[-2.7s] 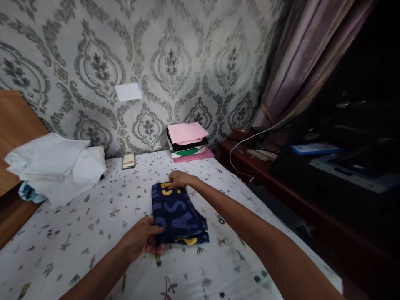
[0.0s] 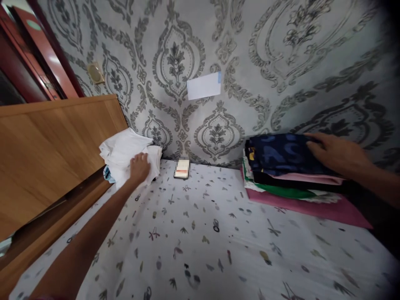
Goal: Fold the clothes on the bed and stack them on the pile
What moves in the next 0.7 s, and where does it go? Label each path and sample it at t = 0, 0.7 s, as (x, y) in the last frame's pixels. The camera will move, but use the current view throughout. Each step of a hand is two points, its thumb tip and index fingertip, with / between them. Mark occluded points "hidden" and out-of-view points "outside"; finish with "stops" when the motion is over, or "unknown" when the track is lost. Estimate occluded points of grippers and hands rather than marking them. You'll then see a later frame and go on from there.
navy shorts with letter print: (294, 155) (309, 164)
white FILA t-shirt: (126, 154) (117, 159)
left hand: (151, 165)/(151, 156) (128, 147)/(131, 146)
right hand: (303, 138)/(300, 136) (208, 199)/(200, 196)

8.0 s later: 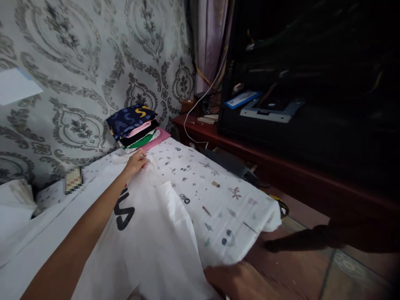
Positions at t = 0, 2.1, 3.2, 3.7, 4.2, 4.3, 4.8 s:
white FILA t-shirt: (128, 233) (117, 233) (70, 283) outside (87, 290) outside (111, 268)
left hand: (146, 160)/(145, 156) (48, 230)/(53, 221) outside outside outside outside (30, 248)/(35, 236)

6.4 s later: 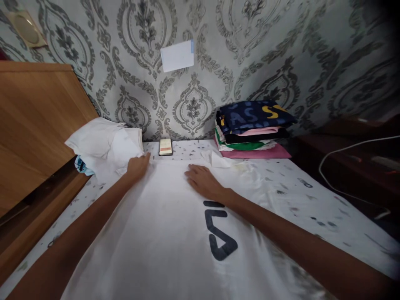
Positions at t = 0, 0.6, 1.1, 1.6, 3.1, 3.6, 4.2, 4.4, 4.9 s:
white FILA t-shirt: (178, 233) (175, 231) (175, 227) (180, 230) (172, 238) (183, 229) (188, 229) (188, 239) (194, 242)
left hand: (147, 163)/(150, 159) (133, 171)/(138, 166) (127, 170)/(131, 168) (132, 173)/(131, 168) (197, 239)/(199, 212) (287, 256)/(294, 238) (269, 184)/(273, 184) (268, 206)/(267, 191) outside
right hand: (189, 178)/(185, 175) (172, 167)/(170, 163) (141, 172)/(140, 168) (152, 170)/(153, 168) (236, 232)/(227, 212) (326, 271)/(327, 262) (340, 276)/(351, 289) outside/(355, 297) outside

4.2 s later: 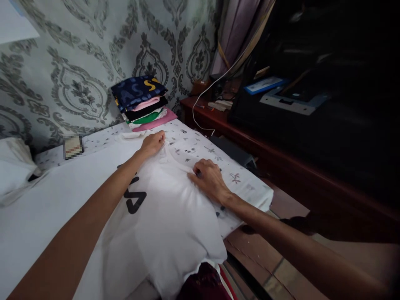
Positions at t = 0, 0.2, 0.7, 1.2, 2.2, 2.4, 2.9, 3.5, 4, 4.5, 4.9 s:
white FILA t-shirt: (106, 208) (104, 216) (95, 214) (94, 222) (100, 210) (99, 210) (94, 222) (84, 240) (94, 232) (113, 221) (110, 213)
left hand: (162, 142)/(165, 140) (161, 156)/(160, 147) (205, 233)/(202, 199) (191, 184)/(198, 174) (188, 174)/(190, 175) (190, 174)/(191, 174) (173, 190)/(178, 177) (100, 290)/(109, 249) outside (16, 222)/(22, 212) (18, 189)/(31, 186)
right hand: (190, 173)/(194, 176) (194, 178)/(195, 179) (216, 261)/(211, 251) (240, 288)/outside (219, 206)/(216, 209) (219, 205)/(215, 206) (195, 211)/(190, 191) (149, 267)/(129, 251) (151, 245)/(134, 231) (142, 147)/(140, 144) (133, 134)/(131, 133)

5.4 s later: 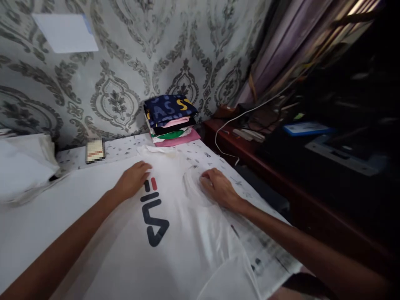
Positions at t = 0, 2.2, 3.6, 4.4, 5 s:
white FILA t-shirt: (122, 229) (121, 247) (119, 261) (119, 263) (108, 254)
left hand: (146, 171)/(151, 169) (60, 208)/(63, 203) outside outside outside
right hand: (202, 177)/(202, 177) (182, 187)/(176, 186) (181, 187)/(173, 188) (180, 186)/(179, 184) (11, 228)/(5, 216)

